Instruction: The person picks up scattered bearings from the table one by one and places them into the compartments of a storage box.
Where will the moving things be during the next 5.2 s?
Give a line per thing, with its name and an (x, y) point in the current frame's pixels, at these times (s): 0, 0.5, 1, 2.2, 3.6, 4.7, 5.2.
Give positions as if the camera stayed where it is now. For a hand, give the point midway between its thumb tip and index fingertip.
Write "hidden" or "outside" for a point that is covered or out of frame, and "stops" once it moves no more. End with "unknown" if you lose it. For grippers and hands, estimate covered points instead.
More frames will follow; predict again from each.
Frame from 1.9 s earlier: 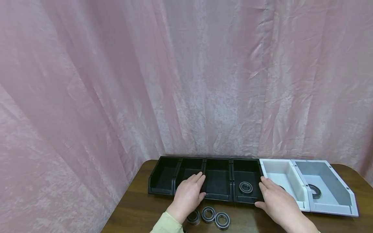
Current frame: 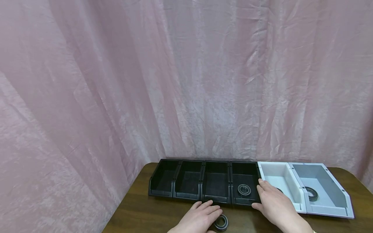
metal ball bearing: (220, 222) (220, 222) (220, 222) (220, 222) (220, 223) (217, 211) (216, 205)
left hand: (219, 222) (219, 223) (219, 226) (220, 224) (219, 225) (217, 212) (216, 205)

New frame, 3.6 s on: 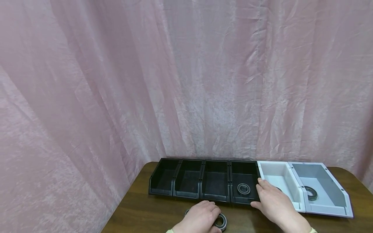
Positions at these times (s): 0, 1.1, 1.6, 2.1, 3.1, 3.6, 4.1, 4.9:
metal ball bearing: (219, 222) (217, 210) (215, 204) (214, 196) (212, 182) stops
left hand: (218, 223) (216, 211) (215, 204) (213, 196) (211, 181) stops

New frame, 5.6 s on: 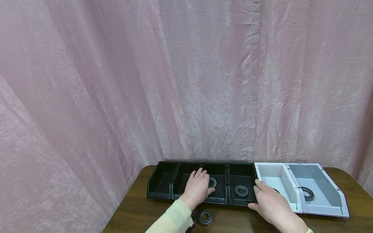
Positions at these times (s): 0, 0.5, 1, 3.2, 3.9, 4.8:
left hand: (209, 182) (210, 183) (210, 186) (211, 188) (213, 182) (215, 197)

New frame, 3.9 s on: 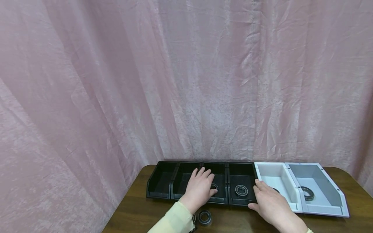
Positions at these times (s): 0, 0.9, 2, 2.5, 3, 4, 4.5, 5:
left hand: (213, 182) (215, 197) (211, 208) (211, 210) (208, 215) (206, 221) stops

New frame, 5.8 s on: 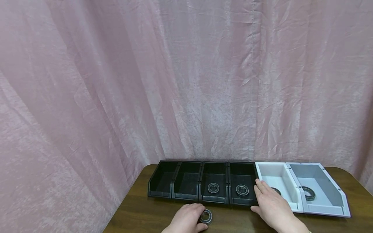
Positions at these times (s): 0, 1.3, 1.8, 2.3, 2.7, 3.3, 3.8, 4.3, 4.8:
metal ball bearing: (205, 216) (206, 218) (206, 219) (207, 217) (204, 212) (198, 202) (193, 195) (191, 191) (189, 188)
left hand: (204, 220) (204, 221) (205, 222) (206, 220) (203, 214) (197, 203) (192, 196) (189, 191) (187, 189)

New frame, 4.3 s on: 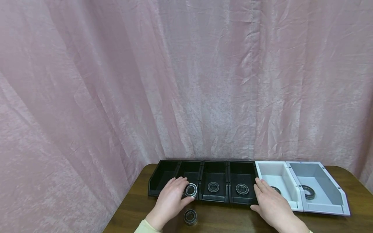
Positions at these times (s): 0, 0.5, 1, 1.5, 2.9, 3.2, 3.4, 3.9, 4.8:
metal ball bearing: (191, 190) (189, 187) (187, 186) (185, 187) (189, 184) (190, 183) stops
left hand: (189, 190) (187, 188) (186, 187) (184, 187) (188, 185) stops

